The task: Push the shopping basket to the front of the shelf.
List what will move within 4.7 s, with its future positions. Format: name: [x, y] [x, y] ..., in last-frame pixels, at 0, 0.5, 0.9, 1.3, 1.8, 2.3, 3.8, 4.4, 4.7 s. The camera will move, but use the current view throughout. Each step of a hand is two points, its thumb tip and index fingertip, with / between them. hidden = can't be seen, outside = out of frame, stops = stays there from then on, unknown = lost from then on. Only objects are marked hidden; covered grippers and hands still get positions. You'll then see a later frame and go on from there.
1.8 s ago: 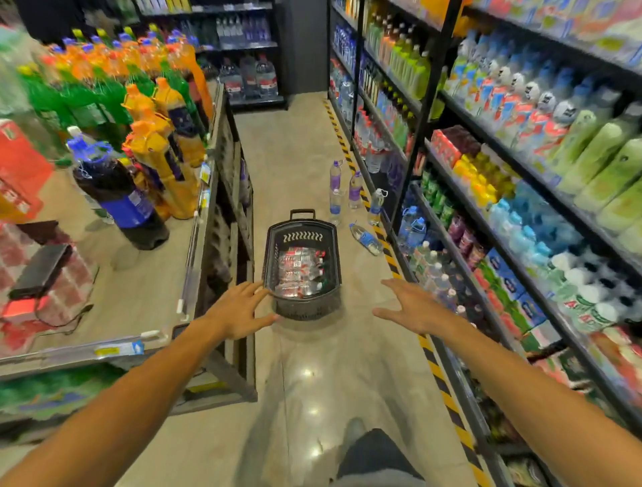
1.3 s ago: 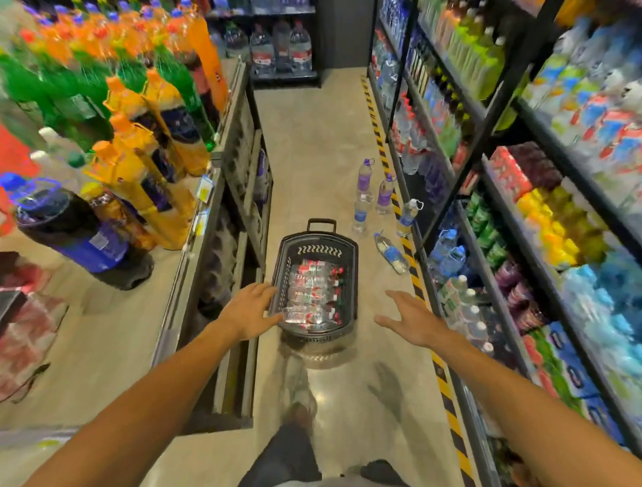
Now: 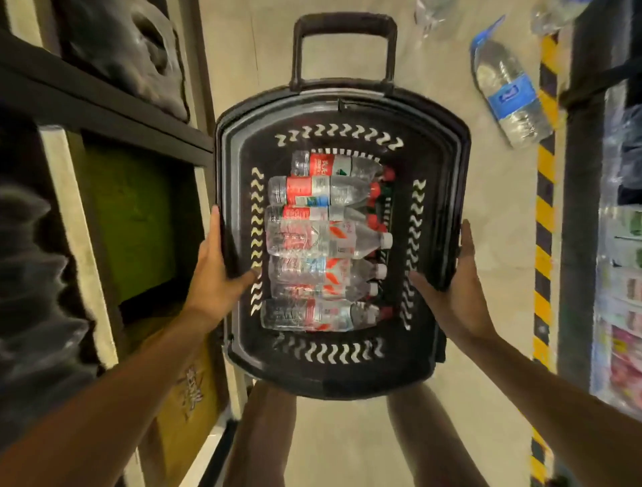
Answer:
black plastic shopping basket: [339, 241] [340, 236] [343, 240] [340, 245] [321, 256] outside hidden hidden hidden
white-capped water bottle: [327, 239] [326, 237] [322, 239] [321, 231] [239, 216] hidden hidden hidden hidden
white-capped water bottle: [319, 315] [314, 311] [312, 313] [318, 318] [260, 431] [103, 193] hidden hidden hidden
white-capped water bottle: [326, 271] [324, 267] [321, 270] [322, 266] [260, 306] hidden hidden hidden hidden
white-capped water bottle: [323, 291] [320, 287] [316, 289] [320, 291] [256, 375] hidden hidden hidden hidden
left hand: [259, 273]/[213, 207] [254, 266]/[210, 199] [252, 264]/[203, 198] [251, 259]/[195, 187] [130, 272]/outside unknown
right hand: [412, 268]/[463, 220] [408, 263]/[468, 220] [411, 268]/[466, 220] [425, 256]/[479, 183] [527, 279]/outside unknown

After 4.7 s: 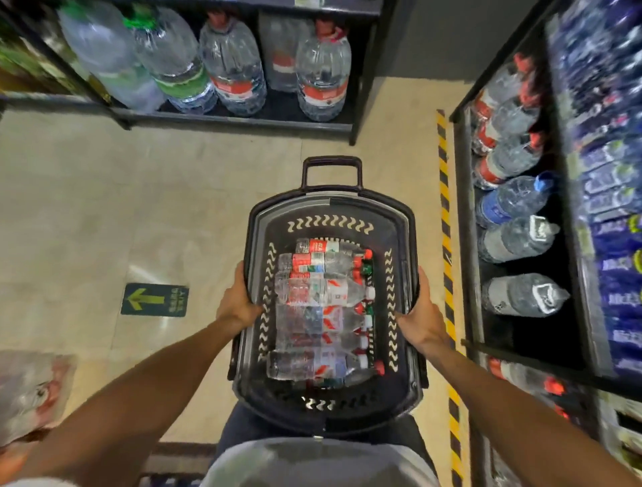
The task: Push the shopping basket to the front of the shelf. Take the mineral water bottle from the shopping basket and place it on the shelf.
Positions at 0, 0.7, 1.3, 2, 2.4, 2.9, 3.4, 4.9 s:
black plastic shopping basket: [329, 311] [325, 190] [329, 175] [329, 170] [330, 173] [330, 166] stops
white-capped water bottle: [323, 291] [321, 174] [325, 172] [328, 165] [329, 168] [326, 155] [326, 155] [336, 175]
white-capped water bottle: [316, 365] [314, 221] [315, 208] [317, 200] [318, 204] [316, 198] [316, 198] [321, 210]
white-capped water bottle: [322, 320] [318, 214] [321, 206] [323, 194] stops
white-capped water bottle: [320, 342] [316, 229] [318, 217] [320, 205] stops
left hand: [274, 305]/[248, 263] [281, 195]/[268, 177] [289, 182]/[281, 166] [287, 173]/[280, 157] [285, 176]/[280, 161] [280, 156]/[281, 134] [287, 87]/[299, 77] [322, 183]/[331, 173]
right hand: [395, 315]/[424, 269] [361, 179]/[384, 166] [361, 191]/[378, 168] [362, 177]/[379, 154] [364, 182]/[382, 161] [354, 179]/[362, 171] [350, 149]/[361, 146] [313, 205]/[324, 214]

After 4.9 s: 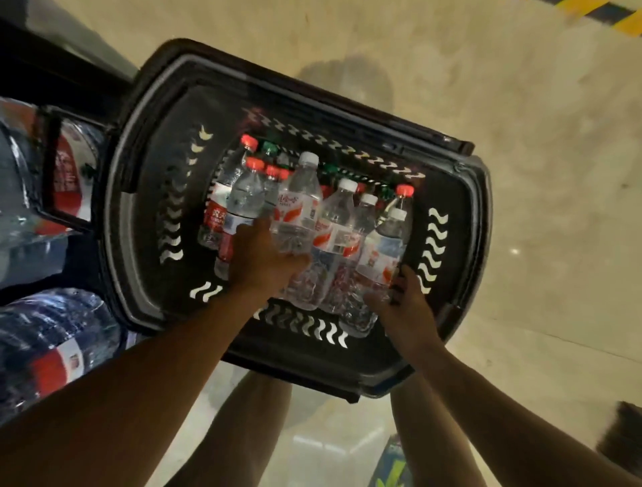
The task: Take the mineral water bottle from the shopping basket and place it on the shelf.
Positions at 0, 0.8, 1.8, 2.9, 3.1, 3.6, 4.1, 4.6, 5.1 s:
white-capped water bottle: [294, 211] [285, 244] hidden hidden hidden hidden hidden hidden hidden
left hand: [312, 257]/[282, 218] [309, 277]/[292, 245] unknown
right hand: [366, 294]/[389, 266] [347, 282]/[374, 274] unknown

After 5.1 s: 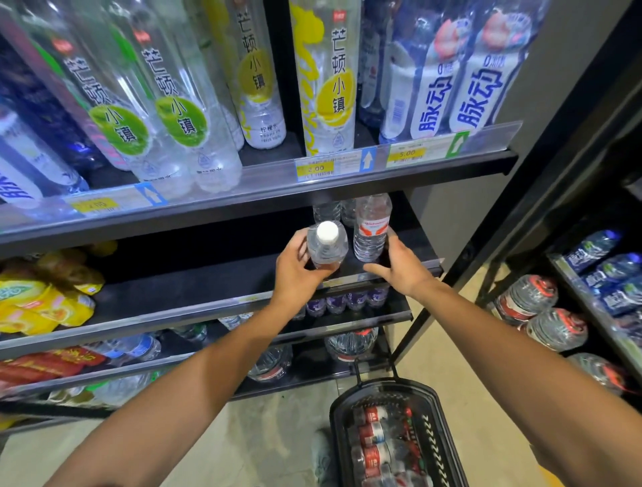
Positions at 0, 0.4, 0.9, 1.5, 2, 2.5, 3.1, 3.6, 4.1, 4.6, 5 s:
white-capped water bottle: [327, 248] [331, 232] [334, 227] stops
white-capped water bottle: hidden hidden hidden hidden hidden [425, 479] outside [400, 475] [395, 463] [431, 469] [431, 418]
white-capped water bottle: hidden hidden hidden hidden hidden outside outside outside outside outside [516, 480]
left hand: [339, 269]/[320, 236] [338, 251]/[329, 235] [340, 256]/[323, 241] [338, 263]/[314, 238] [384, 421]/[385, 365] outside/[403, 460] outside/[403, 475] outside/[400, 472] [394, 479]/[399, 461] outside/[437, 478] [448, 467]/[446, 439]
right hand: [364, 268]/[380, 226] [366, 256]/[380, 228] [368, 253]/[382, 237] [372, 269]/[393, 235] [436, 431]/[442, 395] outside outside outside outside outside outside/[516, 485]

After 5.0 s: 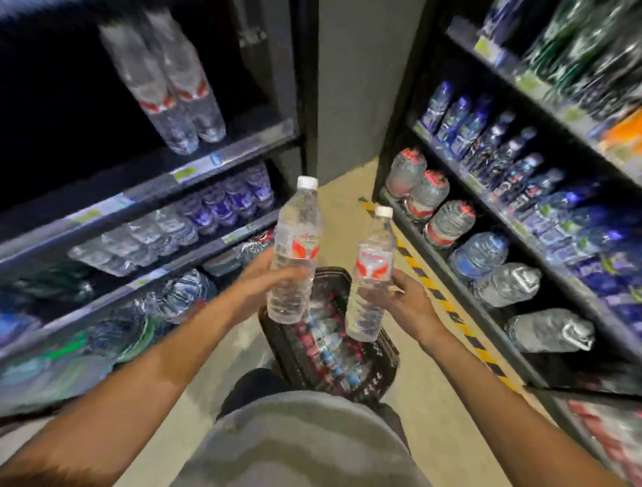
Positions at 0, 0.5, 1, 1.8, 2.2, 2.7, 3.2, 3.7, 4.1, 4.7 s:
white-capped water bottle: [295, 251] [205, 217] [138, 164] [107, 141] [121, 133] [157, 118] [166, 123] [179, 125] [171, 114] [171, 114]
white-capped water bottle: [371, 275] [314, 222] [235, 144] [209, 112] [208, 107] [210, 109] [211, 111] [215, 112] [208, 102] [208, 102]
left hand: [307, 276]/[309, 263] [231, 249]/[198, 209] [165, 196]/[130, 156] [132, 174]/[93, 135] [142, 164]/[105, 124] [174, 145]/[143, 112] [186, 154]/[161, 121] [193, 154]/[193, 145] [184, 186]/[146, 140] [291, 305]/[289, 272]
right hand: [368, 296]/[373, 279] [310, 257]/[316, 225] [237, 183]/[239, 143] [215, 143]/[214, 107] [213, 134]/[212, 101] [214, 133]/[215, 103] [215, 143]/[216, 108] [222, 145]/[218, 121] [244, 165]/[250, 114] [356, 302]/[360, 281]

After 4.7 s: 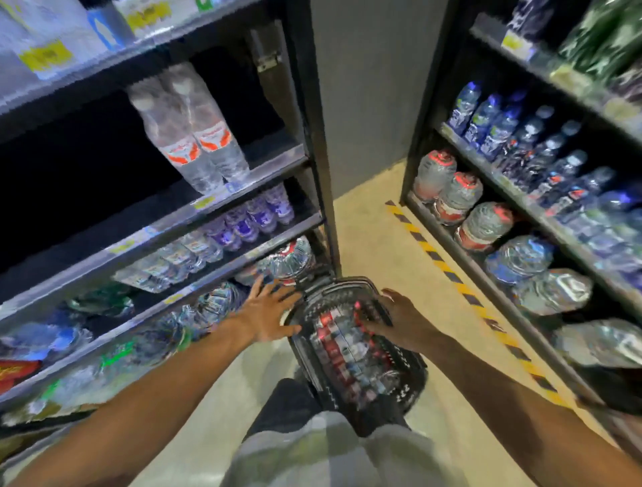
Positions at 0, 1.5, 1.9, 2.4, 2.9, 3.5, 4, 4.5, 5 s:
red-capped water bottle: hidden [351, 346] [351, 347] [350, 332] [326, 273] [214, 326] outside outside outside
red-capped water bottle: hidden [382, 381] [380, 389] [371, 368] [386, 316] [317, 338] [125, 397] outside outside
left hand: [301, 325]/[300, 290] [348, 358]/[350, 341] [348, 359]/[353, 344] [348, 344]/[351, 326] [314, 296]/[327, 271] [212, 363]/[211, 307] outside/[8, 441] outside outside
right hand: [367, 320]/[372, 297] [376, 387]/[388, 384] [367, 380]/[384, 392] [361, 363]/[369, 362] [378, 301]/[375, 303] [291, 338]/[303, 321] [75, 441]/[117, 367] outside outside

